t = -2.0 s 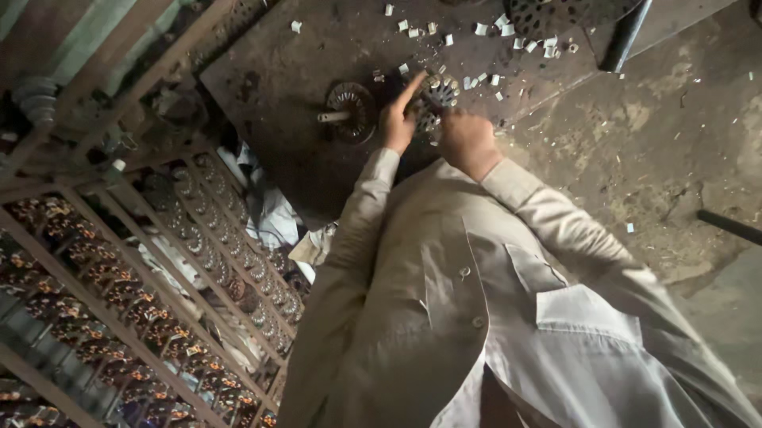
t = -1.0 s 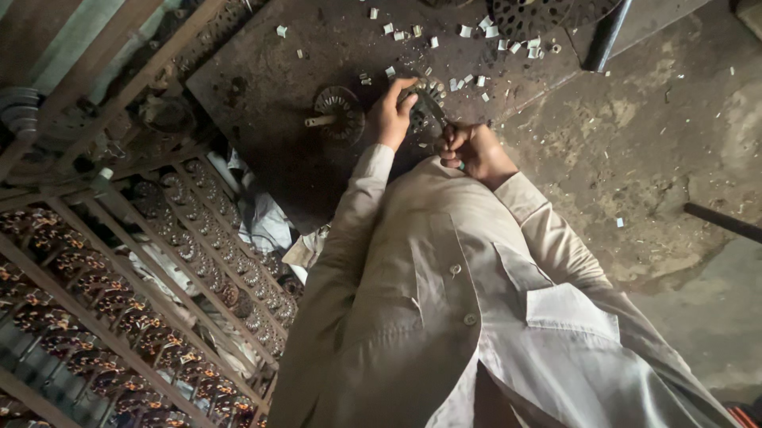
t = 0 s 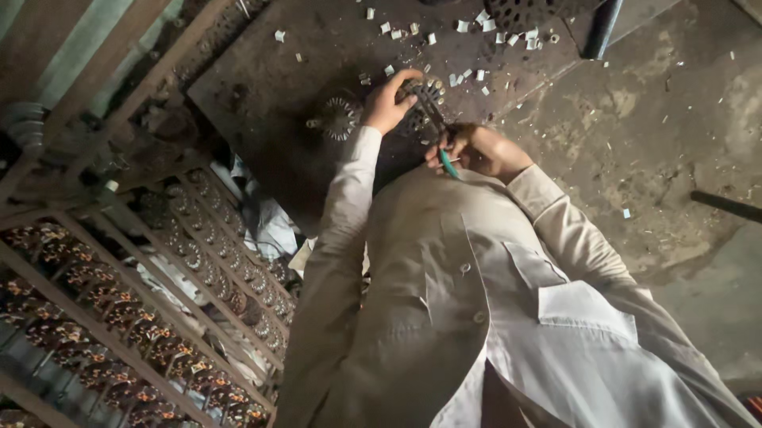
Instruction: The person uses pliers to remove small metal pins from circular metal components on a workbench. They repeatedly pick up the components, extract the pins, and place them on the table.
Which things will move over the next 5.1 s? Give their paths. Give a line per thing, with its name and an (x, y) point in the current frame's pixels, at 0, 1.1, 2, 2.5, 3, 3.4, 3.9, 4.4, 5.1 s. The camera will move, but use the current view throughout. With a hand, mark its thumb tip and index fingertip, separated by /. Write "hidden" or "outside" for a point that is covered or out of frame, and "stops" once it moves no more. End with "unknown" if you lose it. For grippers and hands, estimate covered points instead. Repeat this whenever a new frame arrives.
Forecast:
green-handled pliers: (441, 128) (439, 116) (448, 117) (447, 110) (444, 115) (451, 113) (452, 115) (439, 130) (434, 129)
left hand: (416, 101)/(416, 78) (419, 101)/(419, 74) (424, 94)/(421, 72) (423, 95)/(418, 75) (424, 102)/(420, 77) (422, 100)/(413, 78) (422, 98)/(414, 81) (413, 107)/(404, 94) (413, 108)/(402, 96)
right hand: (454, 152)/(447, 147) (453, 133)/(442, 132) (459, 143)/(451, 137) (454, 142)/(451, 131) (455, 127)/(447, 137) (453, 130)/(453, 126) (462, 139)/(449, 139) (451, 154)/(439, 149) (441, 153)/(439, 148)

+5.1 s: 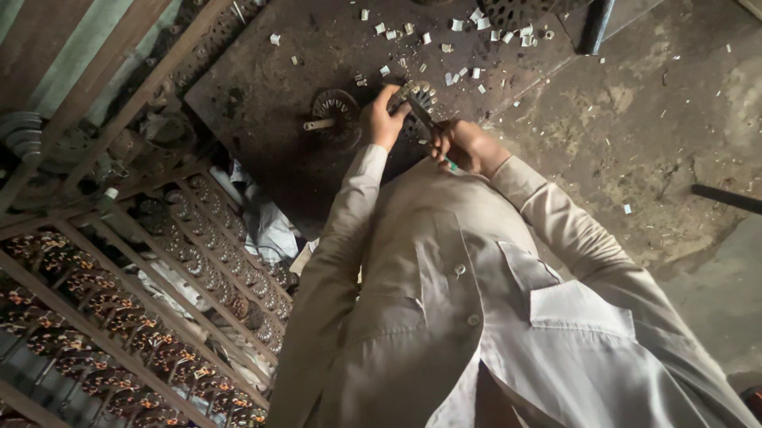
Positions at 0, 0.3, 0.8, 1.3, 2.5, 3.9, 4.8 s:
green-handled pliers: (431, 126) (422, 118) (423, 115) (428, 132) (429, 110) (431, 121) (482, 132)
perforated metal disc with pins: (416, 106) (416, 104) (414, 102) (411, 108) (412, 103) (411, 107) (392, 130)
left hand: (410, 106)/(399, 93) (407, 110)/(393, 76) (409, 106)/(393, 85) (405, 100)/(404, 82) (407, 99)/(406, 76) (412, 100)/(407, 80) (390, 86)/(394, 91)
right hand: (439, 150)/(437, 145) (427, 128)/(424, 136) (435, 134)/(430, 131) (443, 149)/(431, 144) (433, 136)/(438, 130) (443, 140)/(439, 140) (477, 151)/(469, 151)

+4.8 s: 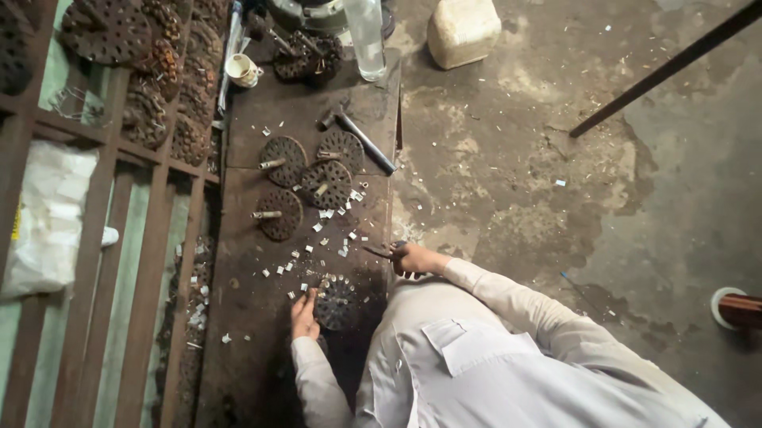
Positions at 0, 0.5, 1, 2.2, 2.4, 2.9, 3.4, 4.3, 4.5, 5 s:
green-handled pliers: (391, 253) (390, 262) (378, 275) (361, 263) (355, 263) (366, 268) (362, 271) stops
perforated metal disc with pins: (337, 304) (337, 300) (348, 302) (350, 272) stops
left hand: (311, 282)/(318, 281) (312, 277)/(319, 275) (321, 280)/(323, 275) (332, 258)/(335, 255) (333, 261)/(335, 256) (331, 256)/(337, 254) (326, 261)/(333, 257) (329, 256)/(335, 252) stops
right hand: (399, 267)/(395, 271) (395, 279)/(388, 276) (383, 293)/(373, 278) (382, 280)/(375, 266) (366, 275)/(375, 276) (385, 277)/(380, 281) (373, 277)/(372, 282) stops

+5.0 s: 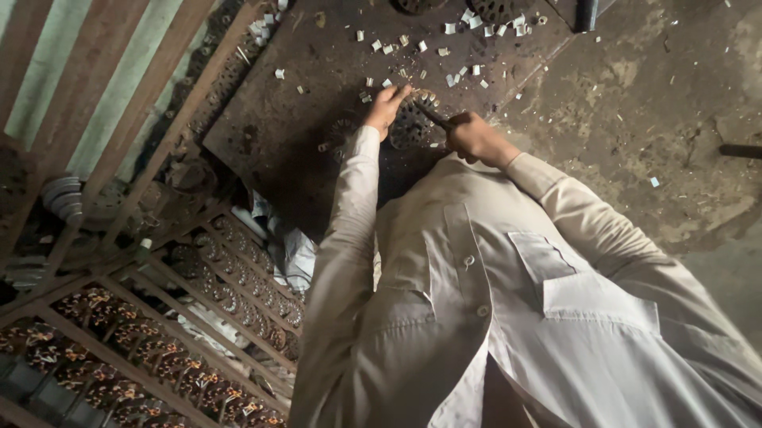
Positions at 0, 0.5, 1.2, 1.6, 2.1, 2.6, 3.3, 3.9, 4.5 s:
green-handled pliers: (439, 121) (439, 107) (469, 124) (452, 129) (444, 132) (450, 143) (449, 145) (448, 127) (437, 111)
perforated metal disc with pins: (411, 120) (415, 112) (408, 119) (414, 121) (424, 114) (428, 113) (429, 117) (433, 119) (426, 113)
left hand: (409, 83)/(414, 85) (401, 80)/(406, 81) (392, 85)/(386, 66) (412, 114)/(410, 94) (417, 110)/(411, 96) (417, 112)/(409, 96) (416, 116)/(411, 101) (419, 115)/(413, 103) (417, 111)/(409, 95)
right hand: (452, 134)/(449, 141) (449, 122)/(448, 123) (484, 144)/(471, 145) (469, 148)/(452, 148) (463, 139)/(449, 139) (459, 149)/(455, 149) (460, 149)/(455, 151) (460, 144)/(454, 138) (457, 135)/(459, 126)

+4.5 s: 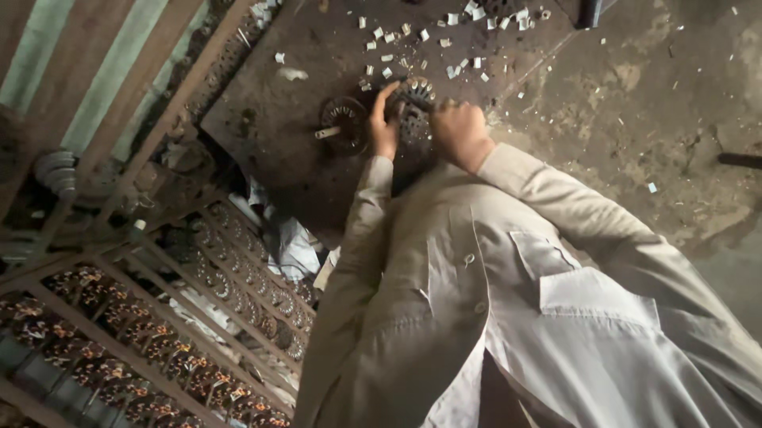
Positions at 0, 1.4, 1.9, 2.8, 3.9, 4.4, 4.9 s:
green-handled pliers: (424, 106) (436, 128) (434, 120) (443, 131) (434, 130) (435, 125) (428, 132)
perforated metal disc with pins: (413, 108) (419, 118) (419, 118) (418, 113) (421, 118) (426, 118) (430, 123)
left hand: (404, 105)/(397, 89) (406, 117)/(396, 101) (409, 112)/(400, 96) (412, 106)/(396, 79) (407, 114)/(399, 107) (414, 121)/(407, 101) (415, 122)/(414, 98)
right hand: (443, 131)/(445, 122) (452, 141)/(449, 147) (449, 138)/(451, 136) (461, 143)/(449, 146) (451, 149)/(449, 147) (452, 154)/(453, 144) (442, 148)/(447, 140)

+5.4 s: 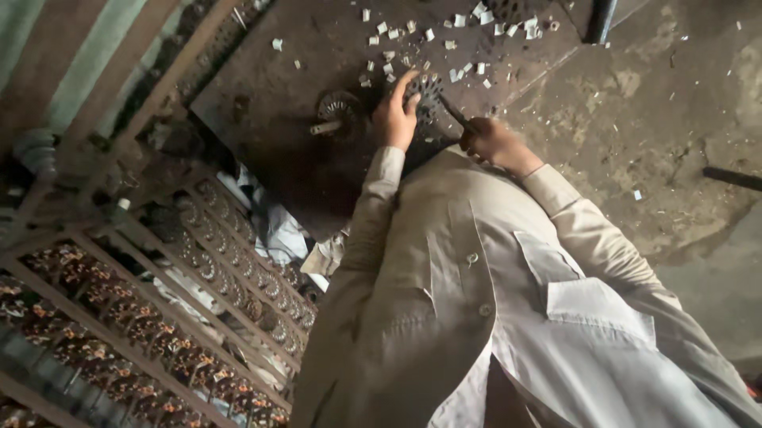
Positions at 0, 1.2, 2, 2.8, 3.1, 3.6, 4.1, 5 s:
green-handled pliers: (458, 118) (439, 115) (440, 107) (437, 89) (434, 96) (438, 104) (427, 87) (435, 124)
left hand: (420, 99)/(409, 75) (419, 94)/(421, 67) (425, 91)/(428, 64) (418, 92)/(419, 65) (416, 91)/(405, 72) (418, 82)/(409, 62) (413, 82)/(411, 59) (417, 94)/(410, 70)
right hand: (466, 144)/(463, 145) (449, 137)/(446, 134) (450, 135)/(445, 136) (450, 106)/(451, 102) (447, 124)/(451, 121) (447, 120)/(440, 120) (440, 109)/(445, 110) (447, 126)/(440, 126)

